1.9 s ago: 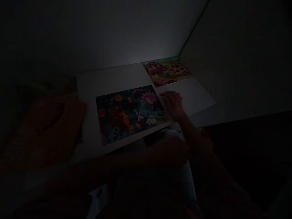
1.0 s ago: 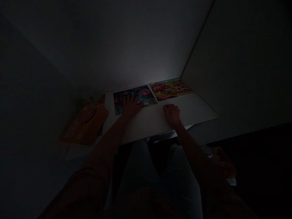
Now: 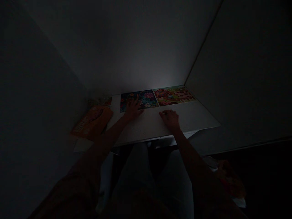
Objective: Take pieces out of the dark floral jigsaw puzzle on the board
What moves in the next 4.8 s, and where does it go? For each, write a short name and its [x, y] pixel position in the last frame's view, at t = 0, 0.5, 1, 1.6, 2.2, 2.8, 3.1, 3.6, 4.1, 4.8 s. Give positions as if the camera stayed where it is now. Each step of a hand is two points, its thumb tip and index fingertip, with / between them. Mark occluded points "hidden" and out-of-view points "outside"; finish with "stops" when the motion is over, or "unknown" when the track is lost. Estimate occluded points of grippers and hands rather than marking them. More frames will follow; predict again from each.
dark floral jigsaw puzzle: [139, 100] [139, 102] [139, 102] [139, 102] [139, 102] [139, 102] [139, 102] [139, 102] [139, 103] [141, 119]
left hand: [142, 110]/[140, 102] [131, 132]/[125, 122] [135, 133]/[127, 122] [135, 134]/[127, 122] [135, 134]/[128, 122] [136, 133]/[128, 122] [135, 133]/[128, 122] [131, 134]/[125, 123] [132, 134]/[126, 123] [130, 141]/[129, 131]
right hand: [160, 113]/[161, 114] [159, 115]/[162, 117] [160, 116]/[163, 116] [161, 116]/[164, 114] [160, 116]/[164, 114] [160, 115]/[166, 113] [160, 116]/[163, 113] [152, 113]/[151, 108] [146, 118]/[147, 110] [156, 138]/[153, 128]

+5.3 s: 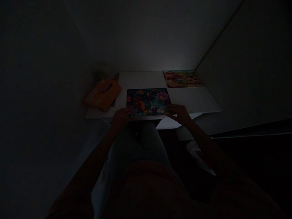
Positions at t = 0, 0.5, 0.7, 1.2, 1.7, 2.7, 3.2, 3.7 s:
left hand: [132, 116]/[134, 111] [135, 116]/[138, 111] [138, 117]/[142, 109] [142, 116]/[146, 108] [141, 115]/[146, 109] [143, 98]/[141, 96] [143, 106]/[143, 98] [149, 117]/[153, 115]
right hand: [167, 113]/[164, 110] [165, 115]/[162, 108] [161, 115]/[157, 108] [157, 115]/[153, 107] [157, 114]/[153, 108] [157, 97]/[160, 99] [157, 99]/[154, 98] [158, 100]/[153, 99]

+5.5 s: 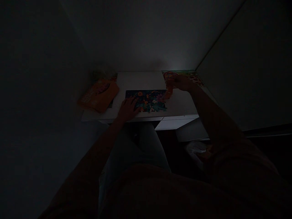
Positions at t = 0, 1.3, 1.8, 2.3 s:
clump of jigsaw pieces: hidden [166, 90] [164, 85] hidden

